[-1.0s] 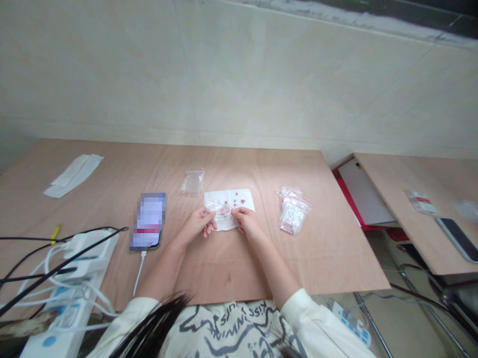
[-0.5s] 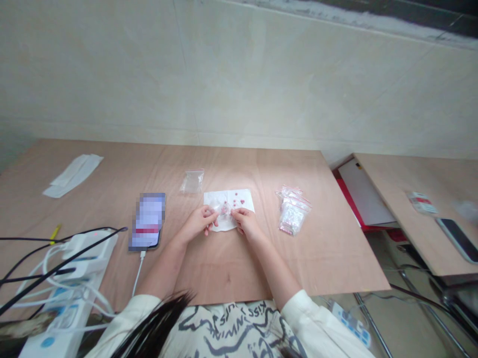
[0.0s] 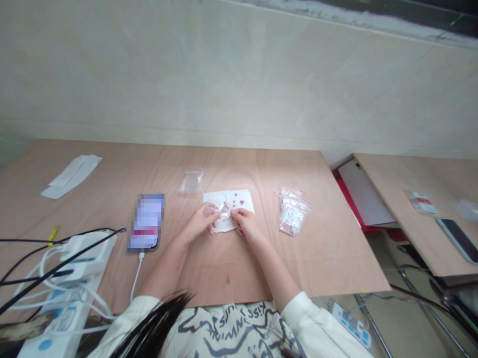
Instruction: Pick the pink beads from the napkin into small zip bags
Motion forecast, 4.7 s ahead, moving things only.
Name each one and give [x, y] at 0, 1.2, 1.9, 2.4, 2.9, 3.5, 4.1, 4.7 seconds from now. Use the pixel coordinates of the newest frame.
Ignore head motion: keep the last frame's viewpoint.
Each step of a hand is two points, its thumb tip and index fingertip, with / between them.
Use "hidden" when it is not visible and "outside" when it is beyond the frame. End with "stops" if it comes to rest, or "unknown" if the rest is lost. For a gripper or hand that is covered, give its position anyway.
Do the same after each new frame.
small clear zip bag: [220, 211] [208, 216] [226, 227] [229, 229] [225, 230] [219, 231] [189, 182] [188, 180]
left hand: [224, 214]/[218, 211] [211, 217]/[207, 214] [220, 220]/[218, 222] [223, 222]/[224, 225] [222, 218]/[218, 225] [215, 224]/[216, 217] [187, 183]/[182, 171] [203, 190]/[203, 174]
right hand: [230, 209]/[235, 217] [223, 225]/[222, 225] [237, 221]/[237, 226] [233, 221]/[235, 227] [231, 218]/[233, 221] [231, 220]/[232, 224] [287, 217]/[294, 210] [302, 217]/[300, 212]

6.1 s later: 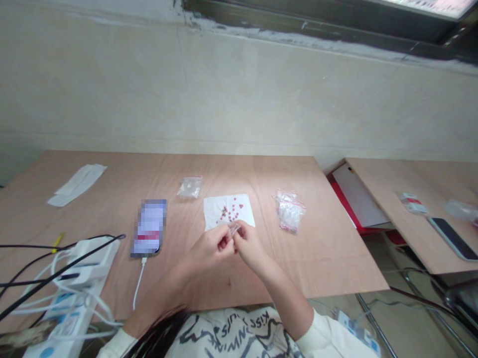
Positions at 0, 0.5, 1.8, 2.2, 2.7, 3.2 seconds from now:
small clear zip bag: [232, 230] [227, 217] [219, 214] [220, 213] [221, 225] [227, 231]
left hand: [231, 242]/[227, 249] [215, 222]/[214, 228] [209, 217]/[207, 216] [210, 216]/[208, 215] [212, 215]/[212, 213] [219, 220]/[219, 223]
right hand: [232, 231]/[230, 231] [234, 214]/[235, 214] [231, 218]/[232, 224] [230, 217]/[233, 223] [234, 215]/[232, 218] [237, 217]/[238, 222]

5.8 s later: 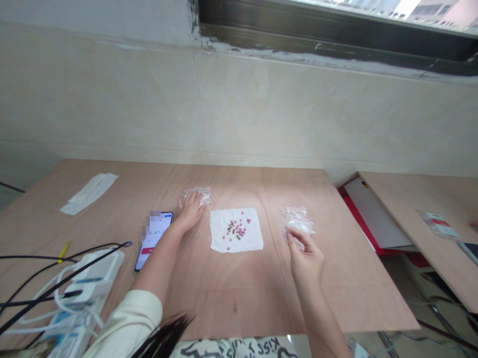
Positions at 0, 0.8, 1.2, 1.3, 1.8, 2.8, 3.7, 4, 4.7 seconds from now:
small clear zip bag: [300, 231] [232, 251] [228, 259] [227, 259] [230, 250] [219, 237] [219, 231] [221, 231] [225, 233]
left hand: [204, 204]/[204, 195] [226, 255]/[221, 259] [232, 259]/[222, 263] [229, 254]/[221, 260] [224, 250]/[221, 256] [211, 238]/[210, 241] [210, 234]/[205, 239] [215, 229]/[209, 235] [217, 227]/[213, 232]
right hand: [289, 235]/[288, 232] [248, 245]/[251, 246] [231, 254]/[232, 263] [234, 253]/[236, 262] [235, 249]/[230, 249] [232, 239]/[233, 238] [231, 236]/[233, 240] [232, 234]/[233, 239] [234, 231]/[236, 237]

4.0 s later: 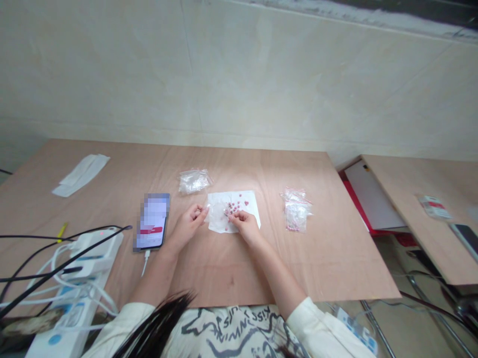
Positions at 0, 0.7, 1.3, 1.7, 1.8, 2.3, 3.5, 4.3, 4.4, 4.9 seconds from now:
small clear zip bag: [217, 212] [221, 214] [228, 230] [232, 227] [231, 227] [230, 231] [222, 224] [199, 180] [200, 182] [190, 177]
left hand: [211, 211]/[206, 216] [213, 208]/[210, 213] [222, 213]/[221, 215] [222, 216]/[221, 219] [221, 215]/[220, 218] [225, 220]/[224, 225] [221, 219]/[222, 222] [200, 175]/[198, 171] [199, 176]/[198, 172] [182, 169]/[178, 165]
right hand: [228, 216]/[230, 220] [231, 213]/[233, 218] [238, 213]/[236, 216] [241, 214]/[242, 219] [240, 213]/[242, 219] [237, 217]/[238, 220] [229, 217]/[231, 221] [248, 205]/[244, 209] [249, 205]/[245, 209] [259, 207]/[255, 209]

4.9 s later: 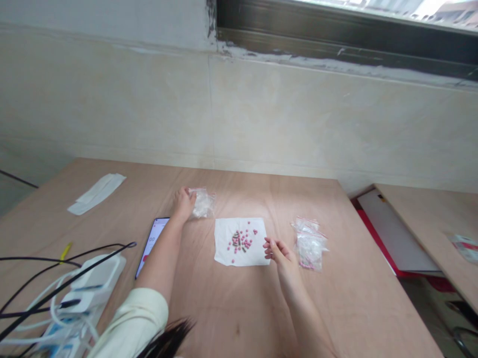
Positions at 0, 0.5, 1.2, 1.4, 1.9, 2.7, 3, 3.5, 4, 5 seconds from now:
small clear zip bag: [310, 250] [309, 244] [312, 248] [252, 260] [231, 268] [238, 258] [229, 252] [226, 249] stops
left hand: [194, 192]/[190, 188] [201, 215]/[203, 204] [221, 234]/[225, 218] [245, 262]/[251, 257] [236, 270]/[227, 272] [217, 251]/[219, 239] [217, 249]/[215, 253] [212, 247]/[209, 248] [217, 248]/[207, 246] [225, 244]/[216, 244]
right hand: [271, 241]/[266, 241] [300, 251]/[304, 242] [313, 255]/[312, 248] [262, 262]/[260, 259] [234, 270]/[235, 276] [237, 258]/[233, 259] [243, 245]/[249, 245] [240, 247]/[242, 253] stops

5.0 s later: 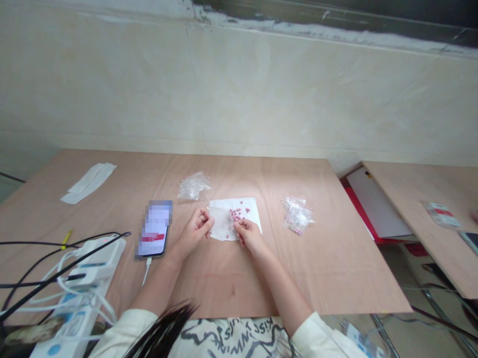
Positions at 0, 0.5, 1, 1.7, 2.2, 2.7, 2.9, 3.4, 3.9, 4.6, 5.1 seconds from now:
small clear zip bag: [220, 223] [221, 223] [229, 226] [229, 236] [233, 236] [231, 240] [230, 239] [195, 193] [193, 187] stops
small clear zip bag: [298, 218] [298, 218] [298, 218] [298, 218] [298, 218] [298, 218] [298, 218] [297, 211] [299, 211] [235, 236] [229, 241]
left hand: [216, 219]/[209, 220] [215, 220]/[206, 218] [213, 212]/[212, 210] [225, 222]/[223, 227] [229, 225]/[228, 230] [226, 223]/[223, 230] [226, 227]/[227, 229] [192, 192]/[189, 186] [186, 185]/[185, 178] [229, 240]/[227, 245] [226, 235]/[220, 240]
right hand: [233, 222]/[236, 228] [235, 220]/[237, 227] [242, 215]/[241, 216] [239, 221]/[242, 225] [237, 220]/[239, 225] [234, 225]/[239, 229] [237, 224]/[240, 229] [288, 213]/[298, 209] [304, 220]/[301, 217] [247, 233]/[252, 231] [237, 236]/[236, 248]

